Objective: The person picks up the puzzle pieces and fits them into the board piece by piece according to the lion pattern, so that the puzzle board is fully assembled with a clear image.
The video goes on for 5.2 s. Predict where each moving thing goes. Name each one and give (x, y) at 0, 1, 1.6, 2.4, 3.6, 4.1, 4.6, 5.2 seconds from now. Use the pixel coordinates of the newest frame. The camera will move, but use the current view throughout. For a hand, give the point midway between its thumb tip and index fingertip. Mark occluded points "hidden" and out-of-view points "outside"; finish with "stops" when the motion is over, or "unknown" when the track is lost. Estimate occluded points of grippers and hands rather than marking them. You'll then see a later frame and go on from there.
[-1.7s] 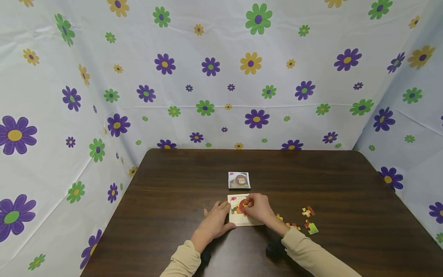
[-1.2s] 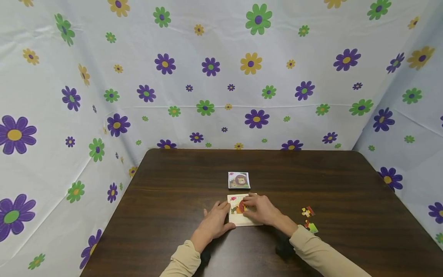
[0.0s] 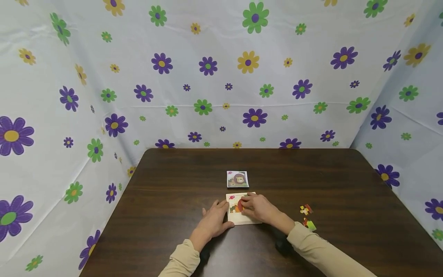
puzzle piece with lion cheek and mane: (306, 210) (306, 210) (306, 210) (303, 206) (265, 199) (251, 205) stops
right hand: (241, 210) (277, 199) (298, 205) (306, 209) (268, 197) (252, 204) stops

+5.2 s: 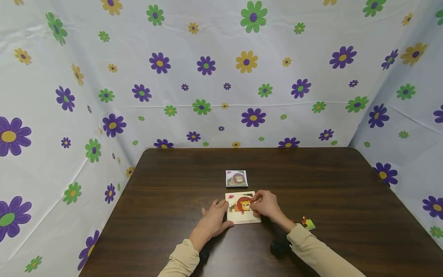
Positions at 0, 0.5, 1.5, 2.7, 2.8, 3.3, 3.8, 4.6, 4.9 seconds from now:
orange and green lion cub puzzle piece: hidden hidden hidden (276, 218) (276, 217) (276, 217) (267, 208) (241, 210) (237, 211)
right hand: (252, 206) (251, 207) (252, 208) (274, 216) (275, 218) (275, 219) (267, 206) (239, 210) (238, 212)

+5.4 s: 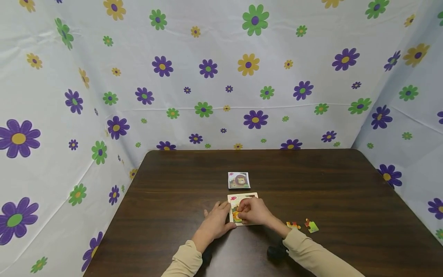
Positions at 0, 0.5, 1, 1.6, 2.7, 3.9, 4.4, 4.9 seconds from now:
orange, red and green lion body puzzle piece: (293, 225) (293, 225) (293, 225) (293, 225) (293, 225) (291, 228) (290, 225) (286, 216)
right hand: (239, 217) (239, 217) (239, 217) (236, 218) (237, 218) (291, 229) (291, 228) (285, 218)

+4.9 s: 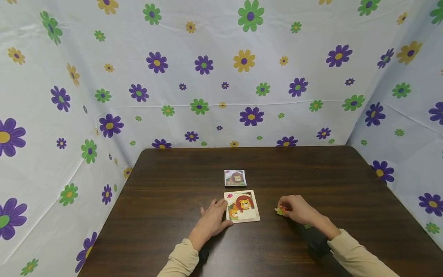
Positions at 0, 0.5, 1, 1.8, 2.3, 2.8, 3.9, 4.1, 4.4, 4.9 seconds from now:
orange, red and green lion body puzzle piece: (282, 211) (263, 203) (250, 205) (243, 212) (243, 212) stops
right hand: (281, 213) (264, 204) (252, 205) (243, 213) (244, 214) (243, 214) (242, 216) (243, 215) (246, 206) (283, 214)

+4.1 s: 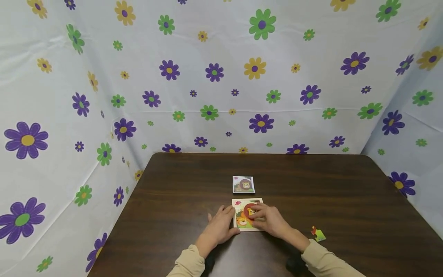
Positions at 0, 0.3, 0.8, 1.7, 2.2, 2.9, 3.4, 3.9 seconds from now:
green corner puzzle piece with red tip: (318, 234) (318, 234) (317, 234) (316, 233) (305, 231) (278, 215) (263, 219) (260, 221)
right hand: (250, 223) (254, 214) (292, 224) (312, 238) (304, 228) (281, 215) (264, 219) (260, 221)

